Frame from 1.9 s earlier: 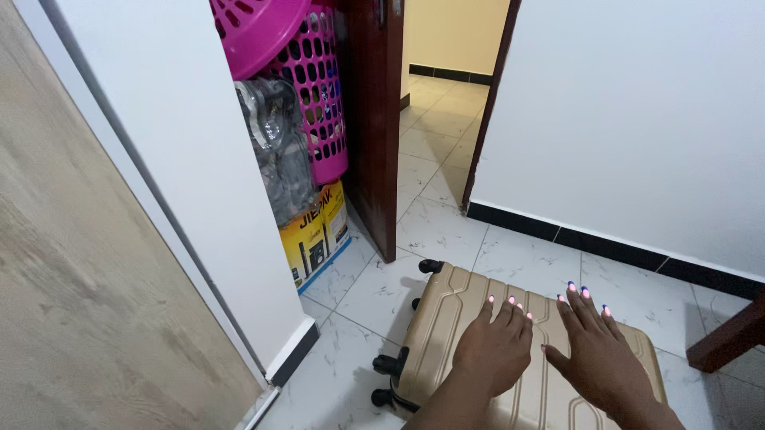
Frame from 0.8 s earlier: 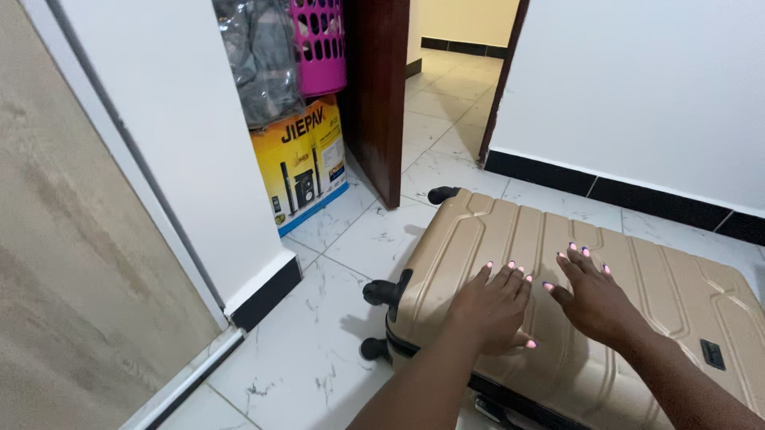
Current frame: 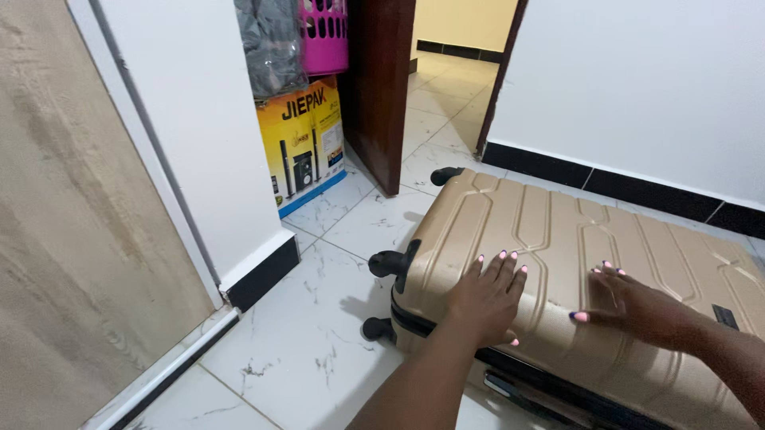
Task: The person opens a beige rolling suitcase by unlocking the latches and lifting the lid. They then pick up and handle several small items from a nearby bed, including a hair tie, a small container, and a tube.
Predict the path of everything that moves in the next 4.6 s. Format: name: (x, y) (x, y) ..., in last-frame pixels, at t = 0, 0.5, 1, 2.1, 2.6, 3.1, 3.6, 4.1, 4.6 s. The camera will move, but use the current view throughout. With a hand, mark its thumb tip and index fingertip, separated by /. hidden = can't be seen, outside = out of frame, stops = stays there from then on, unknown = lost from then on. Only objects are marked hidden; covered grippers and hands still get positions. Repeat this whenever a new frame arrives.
beige hard-shell rolling suitcase: (576, 293) (576, 293) (576, 293) (576, 293) (576, 293) (544, 285) (547, 285) (558, 288) (555, 278)
left hand: (516, 341)/(522, 267) (512, 342)/(527, 264) (521, 345)/(533, 263) (449, 326)/(415, 243) (446, 345)/(414, 292) (422, 270)/(406, 303) (421, 244)/(424, 239) (421, 251)/(429, 258) (397, 310)/(415, 312)
right hand: (578, 319)/(602, 278) (557, 372)/(579, 281) (556, 367)/(573, 277) (533, 339)/(538, 269) (443, 295)/(434, 260) (439, 273)/(435, 247) (419, 249)/(414, 228) (415, 243)/(411, 226) (414, 239)/(413, 228)

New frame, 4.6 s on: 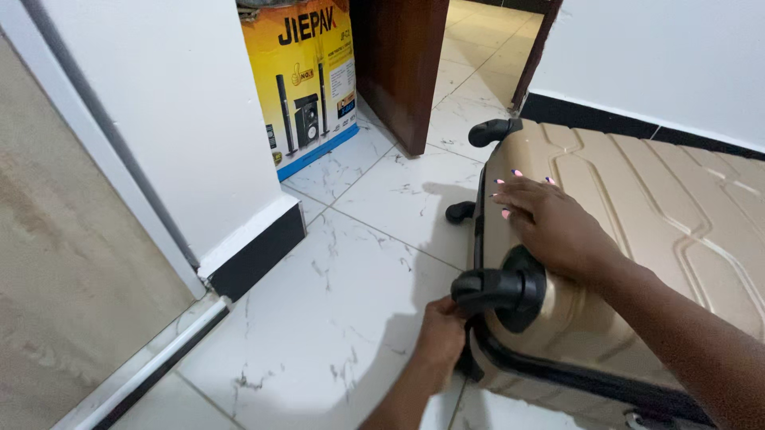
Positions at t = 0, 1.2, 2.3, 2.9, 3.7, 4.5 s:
beige hard-shell rolling suitcase: (657, 263) (681, 280) (683, 252) (569, 223) (541, 204) (534, 211)
left hand: (464, 304)/(484, 306) (684, 281)/(673, 250) outside outside outside outside
right hand: (506, 212)/(498, 196) (655, 269)/(641, 260) (749, 244)/(750, 242) outside outside outside

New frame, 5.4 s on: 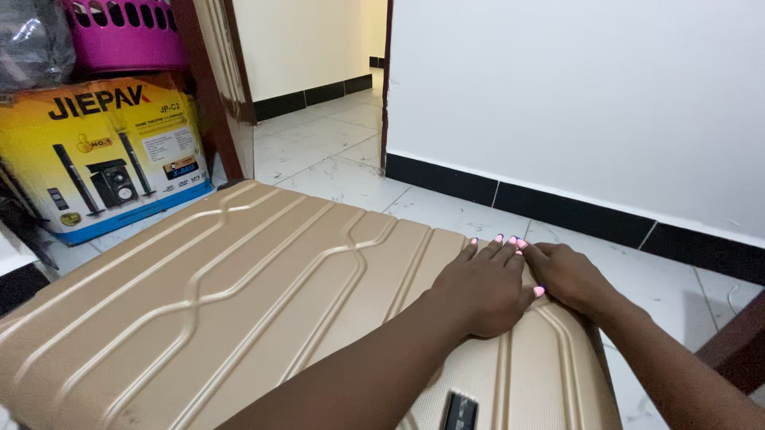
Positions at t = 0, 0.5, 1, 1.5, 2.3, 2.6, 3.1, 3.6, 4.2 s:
beige hard-shell rolling suitcase: (323, 334) (300, 327) (302, 323) (317, 324) (318, 317) (316, 310) (315, 302) (319, 300) (292, 301)
left hand: (536, 289)/(517, 251) (517, 248)/(498, 268) (492, 233)/(474, 231) (463, 238)/(430, 256) (580, 297)/(533, 245) (577, 319)/(557, 276) (585, 352)/(578, 349) (628, 350)/(606, 334) (561, 350)/(558, 349)
right hand: (527, 246)/(532, 259) (526, 251)/(516, 262) (473, 226)/(476, 222) (490, 247)/(489, 261) (569, 286)/(549, 294) (550, 307)/(541, 306) (567, 296)/(569, 297) (564, 311)/(571, 314) (525, 307)/(535, 303)

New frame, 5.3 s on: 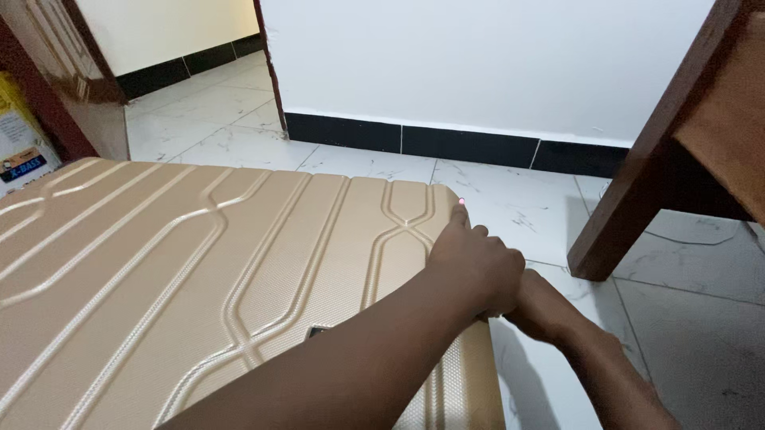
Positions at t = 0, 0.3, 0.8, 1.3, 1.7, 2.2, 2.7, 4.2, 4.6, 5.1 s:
beige hard-shell rolling suitcase: (197, 311) (212, 304) (213, 312) (227, 315) (230, 331) (273, 348) (294, 347) (100, 426) outside outside
left hand: (490, 300)/(497, 278) (510, 307)/(512, 290) (543, 408)/(514, 356) outside/(509, 375) outside outside outside outside outside outside
right hand: (486, 305)/(489, 301) (497, 317)/(496, 315) (501, 320)/(502, 320) (533, 383)/(531, 370) outside outside outside outside outside outside

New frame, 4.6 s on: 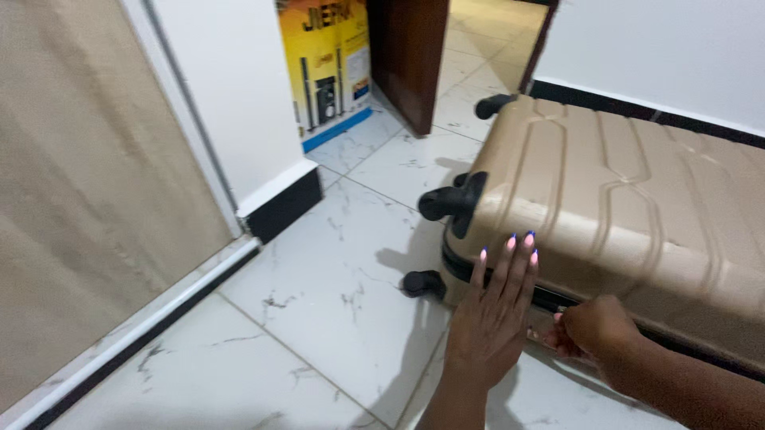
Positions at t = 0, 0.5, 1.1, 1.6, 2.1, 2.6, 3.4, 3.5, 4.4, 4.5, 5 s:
beige hard-shell rolling suitcase: (646, 239) (609, 221) (599, 219) (600, 231) (593, 223) (594, 223) (599, 220) (595, 217) (587, 218) stops
left hand: (531, 317)/(532, 252) (477, 301)/(461, 285) (454, 279)/(462, 291) (470, 290)/(466, 293) (467, 285)/(459, 296) (476, 307)/(471, 320) (429, 284)/(434, 280) (422, 273)/(431, 270) (426, 241)/(427, 250) (425, 243)/(427, 254) (418, 252)/(420, 257)
right hand: (562, 314)/(555, 328) (483, 279)/(482, 292) (454, 277)/(473, 302) (437, 255)/(422, 203) (438, 255)/(434, 218) (438, 247)/(435, 212) (438, 242)/(432, 205) (434, 241)/(433, 204) (448, 204)/(454, 208) (458, 210)/(459, 217) (452, 222)/(447, 225)

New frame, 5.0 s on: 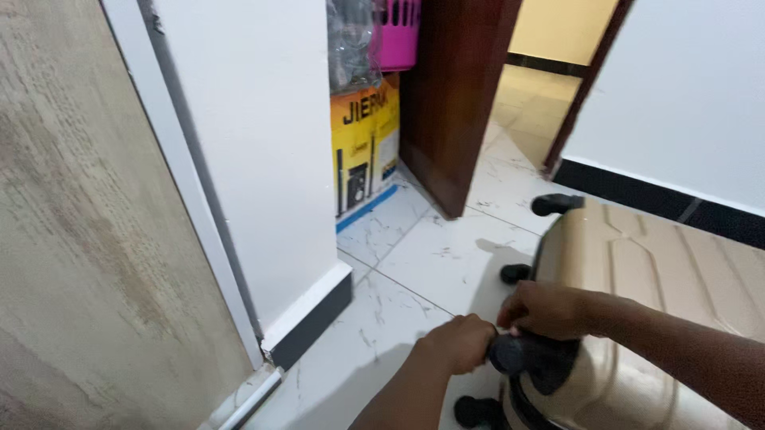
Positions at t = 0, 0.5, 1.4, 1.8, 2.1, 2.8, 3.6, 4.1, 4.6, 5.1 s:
beige hard-shell rolling suitcase: (669, 334) (640, 313) (630, 302) (621, 290) (605, 276) (599, 238) (585, 210) (611, 217) (610, 218) (610, 235)
left hand: (472, 355)/(475, 361) (480, 342)/(475, 359) (521, 335)/(493, 360) (528, 345)/(502, 368) (540, 319)/(503, 312) (548, 253)/(501, 252) (536, 209)/(479, 202) (596, 216)/(553, 238) (602, 217)/(560, 240) (597, 212)/(552, 233)
right hand: (513, 328)/(504, 328) (493, 345)/(506, 346) (490, 340)/(495, 326) (507, 281)/(508, 276) (508, 278)/(497, 269) (500, 253)/(496, 248) (527, 221)/(527, 222) (514, 220)/(515, 221) (522, 220)/(525, 222) (525, 216)/(529, 221)

